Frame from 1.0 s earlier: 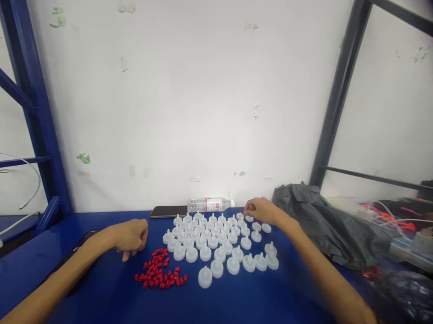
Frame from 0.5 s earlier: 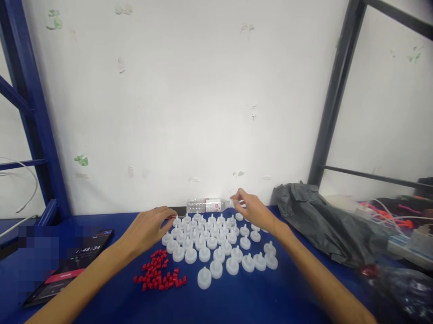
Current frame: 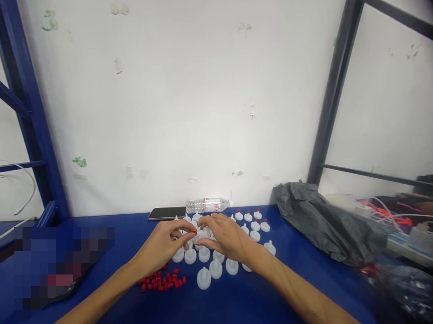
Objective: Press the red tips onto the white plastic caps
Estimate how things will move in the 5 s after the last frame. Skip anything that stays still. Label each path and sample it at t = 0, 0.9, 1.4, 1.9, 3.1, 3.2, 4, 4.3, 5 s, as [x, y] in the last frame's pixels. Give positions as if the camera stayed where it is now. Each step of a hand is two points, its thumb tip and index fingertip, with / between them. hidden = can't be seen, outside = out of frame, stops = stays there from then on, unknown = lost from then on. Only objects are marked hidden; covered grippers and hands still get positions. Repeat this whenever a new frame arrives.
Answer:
white plastic cap: [202, 233] [198, 235] [244, 204] [246, 222] hidden hidden [245, 223] stops
white plastic cap: hidden hidden hidden hidden [227, 204] [219, 208] [194, 235] [195, 235] [198, 235]
small red tip: [195, 233] [193, 233] [239, 205] hidden hidden hidden [246, 218] stops
small red tip: hidden hidden hidden hidden [168, 219] [176, 219] [191, 228] stops
left hand: [197, 232]/[197, 236] [194, 230]/[191, 246] [165, 216]/[162, 225] [166, 240]/[157, 243] [174, 221]/[170, 224] [180, 219]/[177, 222] [196, 227]/[194, 229] [196, 228]/[194, 230] [195, 228]/[188, 248]
right hand: [196, 245]/[198, 228] [191, 241]/[191, 235] [237, 205]/[240, 203] [242, 218]/[244, 213] [228, 206]/[222, 204] [222, 213]/[213, 210] [201, 245]/[197, 244] [203, 241]/[196, 242] [210, 239]/[199, 248]

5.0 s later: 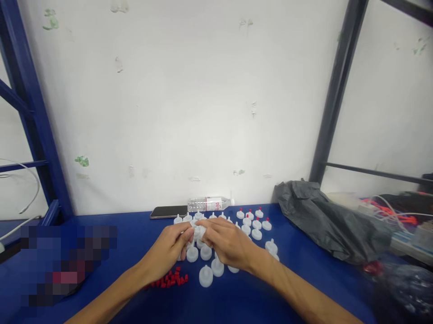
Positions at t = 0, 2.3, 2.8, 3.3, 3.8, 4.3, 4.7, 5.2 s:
white plastic cap: [199, 233] [194, 238] [227, 206] [238, 216] [237, 219] stops
white plastic cap: [246, 229] [246, 229] [246, 229] [246, 229] [246, 229] [245, 228] [243, 219] [242, 222]
small red tip: [192, 230] [190, 235] [221, 202] [234, 212] [237, 214] stops
small red tip: hidden hidden hidden hidden [162, 246] [166, 235] [179, 220] [181, 224]
left hand: [196, 227]/[190, 246] [192, 232]/[187, 252] [163, 232]/[158, 239] [160, 246]/[159, 248] [160, 244]/[159, 248] [163, 237]/[163, 241] [176, 225]/[181, 225] [178, 228]/[184, 228]
right hand: [211, 238]/[200, 247] [198, 246]/[196, 244] [228, 211]/[218, 208] [233, 218]/[233, 211] [236, 216]/[237, 211] [243, 229]/[245, 224] [232, 213]/[237, 215] [238, 228]/[240, 223]

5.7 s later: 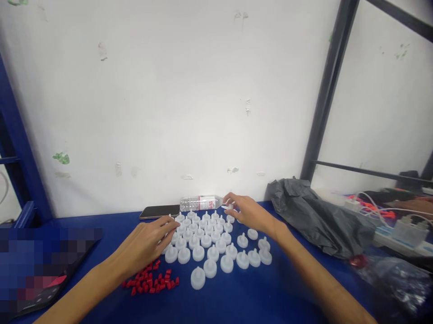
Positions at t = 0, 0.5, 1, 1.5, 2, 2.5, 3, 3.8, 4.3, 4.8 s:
white plastic cap: [229, 206] [196, 236] [195, 235] [194, 240] [193, 233] [240, 206] [237, 229] stops
white plastic cap: [252, 234] [252, 234] [252, 234] [252, 234] [252, 234] [252, 234] [252, 234] [239, 212] [205, 229] [201, 240]
small red tip: [180, 229] [189, 233] [188, 232] [186, 239] [187, 232] [234, 210] [238, 222] stops
small red tip: hidden hidden hidden hidden hidden hidden [142, 255] [158, 229] [184, 230] [193, 238]
right hand: [225, 214]/[223, 206] [196, 247]/[190, 225] [193, 246]/[188, 228] [188, 257]/[185, 235] [196, 239]/[186, 229] [233, 211]/[237, 210] [242, 222]/[245, 219] [238, 215]/[239, 211] [204, 238]/[201, 224] [195, 251]/[196, 233]

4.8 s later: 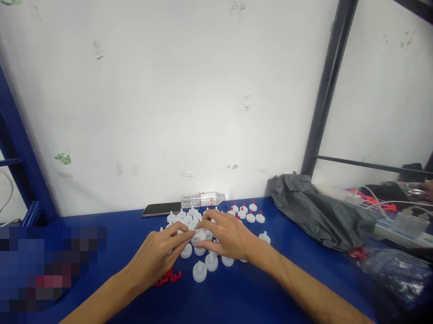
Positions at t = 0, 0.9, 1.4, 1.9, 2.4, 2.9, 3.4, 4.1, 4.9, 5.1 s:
white plastic cap: [200, 235] [194, 234] [232, 201] [252, 225] hidden hidden hidden [251, 226] stops
white plastic cap: [243, 236] [243, 236] [243, 236] [243, 236] [242, 235] [242, 234] [212, 221] [197, 235] stops
small red tip: [194, 233] [187, 233] [225, 202] [251, 219] hidden hidden hidden [251, 220] stops
small red tip: hidden hidden hidden hidden [159, 248] [164, 227] [189, 234] [189, 233] [189, 238] [188, 237]
left hand: [185, 239]/[197, 233] [186, 235]/[192, 238] [155, 230]/[151, 237] [159, 244]/[154, 250] [157, 247]/[157, 253] [163, 229]/[163, 232] [186, 235]/[191, 233] [186, 235]/[193, 232] [186, 236]/[186, 250] [185, 236]/[184, 249]
right hand: [196, 246]/[196, 229] [192, 244]/[188, 229] [227, 204]/[228, 202] [246, 221]/[248, 216] [243, 241]/[240, 231] [239, 236]/[242, 230] [212, 228]/[207, 217] [194, 248]/[193, 229] [192, 252]/[187, 231] [189, 251]/[186, 232]

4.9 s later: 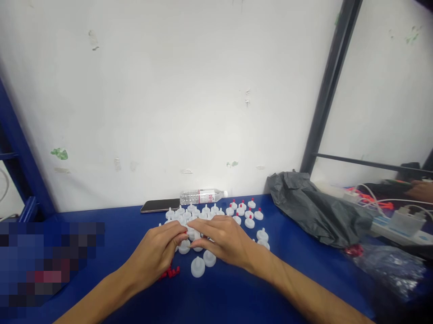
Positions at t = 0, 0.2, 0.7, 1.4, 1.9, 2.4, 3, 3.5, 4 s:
white plastic cap: [194, 233] [193, 233] [234, 196] [262, 226] stops
white plastic cap: [262, 236] [262, 236] [262, 236] [262, 236] [260, 234] [238, 233] [203, 230] [202, 238] [195, 236]
small red tip: [187, 234] [186, 233] [227, 197] [264, 220] stops
small red tip: hidden hidden hidden hidden hidden [169, 258] [191, 233] [194, 238] [188, 234]
left hand: [184, 233]/[184, 246] [183, 232]/[182, 245] [175, 247]/[166, 258] [173, 249]/[167, 259] [169, 257]/[166, 265] [170, 257]/[167, 266] [189, 237]/[195, 234] [191, 239]/[199, 239] [185, 233]/[188, 240]
right hand: [190, 247]/[185, 227] [187, 247]/[184, 228] [230, 197]/[229, 196] [255, 216]/[258, 216] [262, 239]/[258, 233] unknown

